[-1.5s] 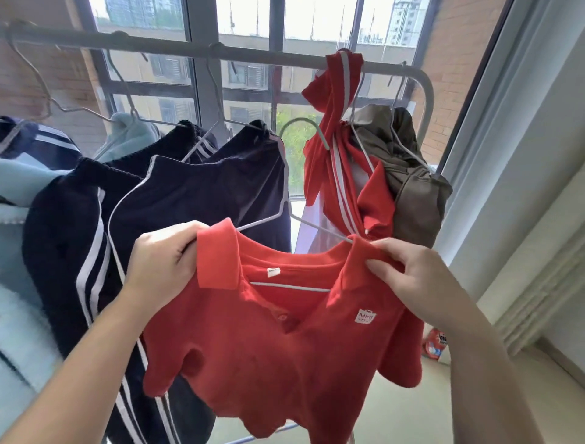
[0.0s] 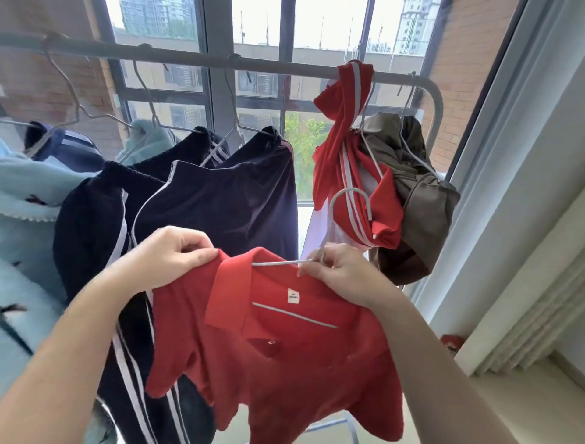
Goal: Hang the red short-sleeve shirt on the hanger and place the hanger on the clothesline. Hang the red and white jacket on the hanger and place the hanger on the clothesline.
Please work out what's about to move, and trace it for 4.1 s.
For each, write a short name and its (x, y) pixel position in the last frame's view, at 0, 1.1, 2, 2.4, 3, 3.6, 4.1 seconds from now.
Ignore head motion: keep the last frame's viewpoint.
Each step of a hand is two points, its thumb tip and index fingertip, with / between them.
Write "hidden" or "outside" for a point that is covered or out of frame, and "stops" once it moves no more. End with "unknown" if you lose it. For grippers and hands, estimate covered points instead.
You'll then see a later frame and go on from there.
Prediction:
red polo shirt on hanger: (283, 348) (304, 319) (291, 212) (277, 202) (255, 228) stops
red and white jacket on hanger: (347, 188) (347, 188) (347, 188) (347, 188) (350, 183) (398, 192) (419, 239)
left hand: (218, 251)/(218, 264) (233, 208)/(237, 210) (250, 63)/(252, 46) (270, 47)/(251, 50) (357, 71)/(349, 62) (336, 101)/(333, 102) (350, 189)/(336, 193)
right hand: (298, 264)/(296, 272) (299, 191)/(300, 201) (295, 124)/(297, 132) (288, 127)/(292, 134) (355, 129)/(352, 141) (391, 95)/(385, 111) (410, 130)/(412, 149)

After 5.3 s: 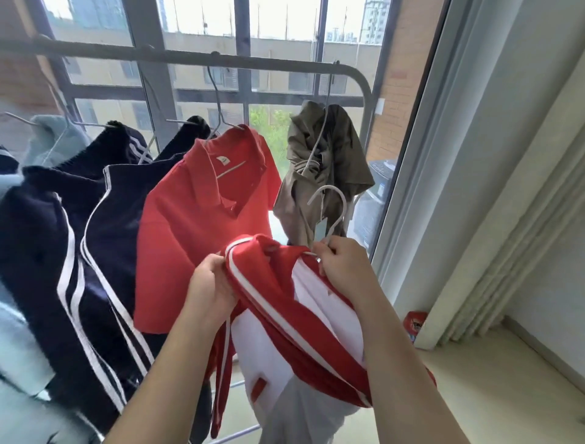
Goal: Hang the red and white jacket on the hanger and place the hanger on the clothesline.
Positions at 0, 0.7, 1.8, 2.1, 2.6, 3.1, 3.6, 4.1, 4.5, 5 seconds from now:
red and white jacket on hanger: (302, 334) (307, 329) (291, 337) (278, 332) (268, 315) (285, 324) (274, 317) (296, 300) (338, 290) (335, 259)
left hand: (227, 254)/(240, 250) (212, 353)/(217, 358) (211, 246)/(210, 249) (233, 251)/(233, 252) (218, 239)/(222, 244) (219, 242)/(220, 230) (214, 223)/(214, 226) (254, 195)/(254, 196) (209, 206)/(203, 216) (199, 113)/(206, 98)
right hand: (317, 239)/(323, 261) (326, 217)/(321, 236) (368, 256)/(356, 242) (344, 247)/(334, 246) (317, 235)/(315, 239) (332, 228)/(331, 233) (352, 228)/(346, 234) (294, 176)/(300, 198) (301, 141)/(309, 168) (291, 125)/(297, 130)

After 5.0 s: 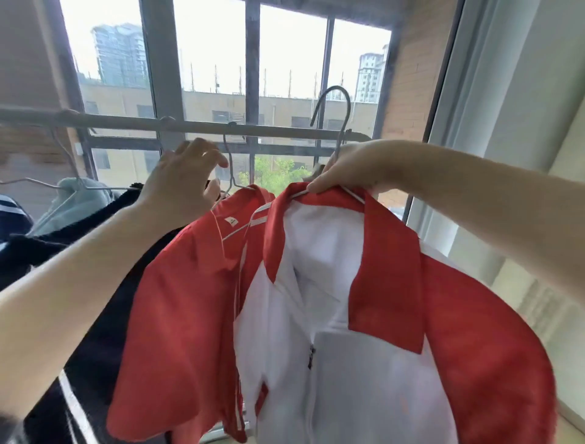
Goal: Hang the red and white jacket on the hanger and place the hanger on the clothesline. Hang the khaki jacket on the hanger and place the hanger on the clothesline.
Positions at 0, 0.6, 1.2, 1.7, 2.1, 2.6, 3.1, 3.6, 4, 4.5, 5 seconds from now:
red and white jacket on hanger: (356, 339) (325, 290) (290, 274) (275, 266) stops
khaki jacket on hanger: (318, 172) (318, 172) (318, 172) (323, 200) (370, 188) (505, 197) outside (461, 310) (478, 318) (449, 309) (480, 326)
left hand: (214, 179)/(222, 164) (246, 129)/(244, 124) (247, 136)/(246, 115) (303, 133)/(291, 118) (290, 139)/(285, 126) (314, 158)/(312, 124) (359, 243)/(365, 241) (327, 328)/(327, 327) (320, 277)/(323, 267) (306, 300)/(305, 308) (337, 250)/(335, 249)
right hand: (309, 195)/(315, 199) (298, 176)/(297, 180) (280, 192)/(289, 197) (333, 191)/(333, 197) (330, 171)/(330, 179) (378, 190)/(378, 197) (408, 236)/(408, 238) (406, 230)/(399, 240) (411, 230)/(406, 238) (422, 218)/(421, 223) (399, 234)/(404, 243)

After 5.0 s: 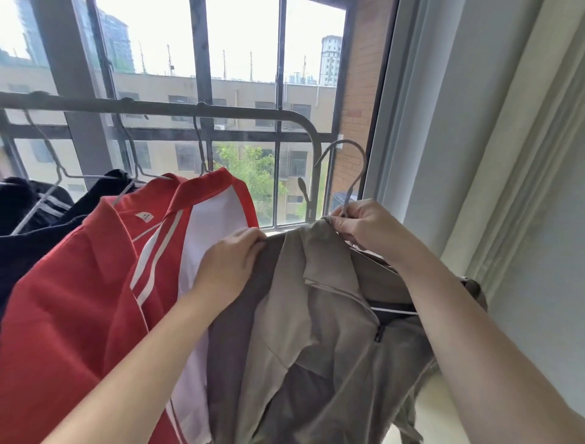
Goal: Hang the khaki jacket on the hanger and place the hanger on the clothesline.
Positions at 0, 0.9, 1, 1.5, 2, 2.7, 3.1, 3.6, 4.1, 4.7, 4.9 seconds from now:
khaki jacket on hanger: (324, 339) (324, 336) (319, 336) (306, 332) (302, 333) (291, 361) (305, 396) (324, 403) (331, 400) (306, 409) (314, 410)
left hand: (264, 240)/(265, 239) (209, 232)/(223, 225) (219, 234)/(229, 236) (194, 239)/(210, 241) (243, 235)/(252, 229) (238, 274)/(244, 270) (264, 290)/(267, 289) (237, 290)/(235, 289) (226, 321)/(233, 330) (187, 279)/(181, 296) (214, 329)/(210, 322)
right hand: (328, 218)/(330, 228) (346, 229)/(348, 242) (349, 225)/(349, 238) (348, 216)/(345, 230) (371, 218)/(370, 211) (370, 239)/(357, 237) (317, 276)/(315, 283) (345, 277)/(344, 299) (353, 269)/(347, 295) (379, 271)/(365, 291) (377, 264)/(362, 282)

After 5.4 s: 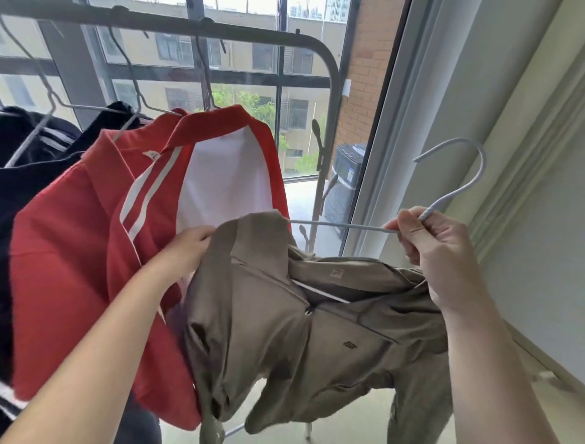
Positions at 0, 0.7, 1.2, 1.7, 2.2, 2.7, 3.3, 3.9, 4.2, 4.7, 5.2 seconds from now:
red and white jacket on hanger: (192, 224) (192, 224) (192, 224) (192, 224) (192, 224) (192, 224) (192, 224) (192, 224) (192, 224) (213, 164) (219, 172)
khaki jacket on hanger: (315, 330) (331, 341) (321, 333) (304, 308) (306, 303) (314, 307) (327, 274) (364, 218) (339, 210) (295, 206) (287, 191)
left hand: (221, 234)/(231, 240) (285, 219)/(290, 217) (301, 201)/(312, 193) (263, 196)/(262, 205) (256, 187)/(260, 200) (277, 197)/(274, 206) (244, 161)/(252, 171) (215, 30)/(218, 7) (213, 52)/(213, 13) (221, 52)/(211, 10) (220, 49)/(208, 6)
right hand: (398, 209)/(384, 228) (362, 207)/(357, 226) (350, 196)/(347, 215) (391, 208)/(381, 217) (387, 180)/(375, 179) (382, 175)/(379, 177) (334, 119)/(340, 143) (305, 91)/(309, 97) (297, 78)/(290, 86) (287, 113)/(283, 130) (285, 28)/(278, 38)

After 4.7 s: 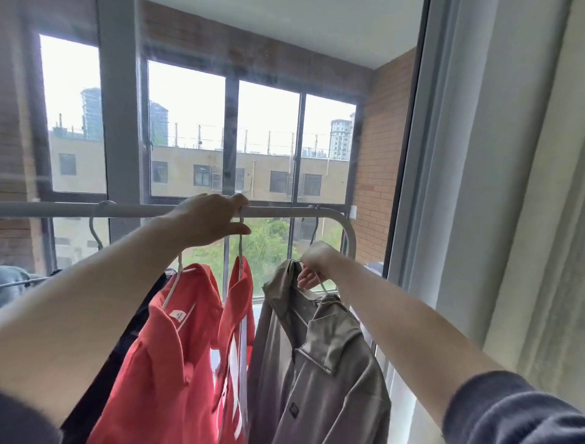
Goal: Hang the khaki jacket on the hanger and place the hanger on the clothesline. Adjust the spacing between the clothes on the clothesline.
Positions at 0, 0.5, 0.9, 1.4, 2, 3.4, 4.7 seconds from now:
red polo shirt on hanger: (165, 366) (165, 366) (165, 366) (165, 366) (182, 377) (165, 397) (187, 377)
red and white jacket on hanger: (235, 352) (240, 350) (250, 360) (241, 359) (253, 368) (2, 420) (2, 420)
khaki jacket on hanger: (315, 366) (308, 356) (334, 360) (316, 364) stops
navy striped trousers on hanger: (110, 380) (110, 380) (110, 380) (110, 380) (110, 380) (2, 416) (43, 402)
navy striped trousers on hanger: (98, 443) (98, 443) (98, 443) (98, 443) (98, 443) (98, 443) outside
left hand: (252, 227)/(247, 196) (251, 224)/(245, 192) (255, 226)/(248, 195) (219, 227)/(214, 185) (199, 233)/(183, 204) (104, 236)/(108, 198) outside/(3, 202)
right hand: (307, 266)/(303, 284) (307, 204)/(300, 207) (315, 202)/(303, 208) (274, 195)/(272, 186) (252, 225)/(249, 209) (173, 225)/(179, 206) (91, 232)/(108, 222)

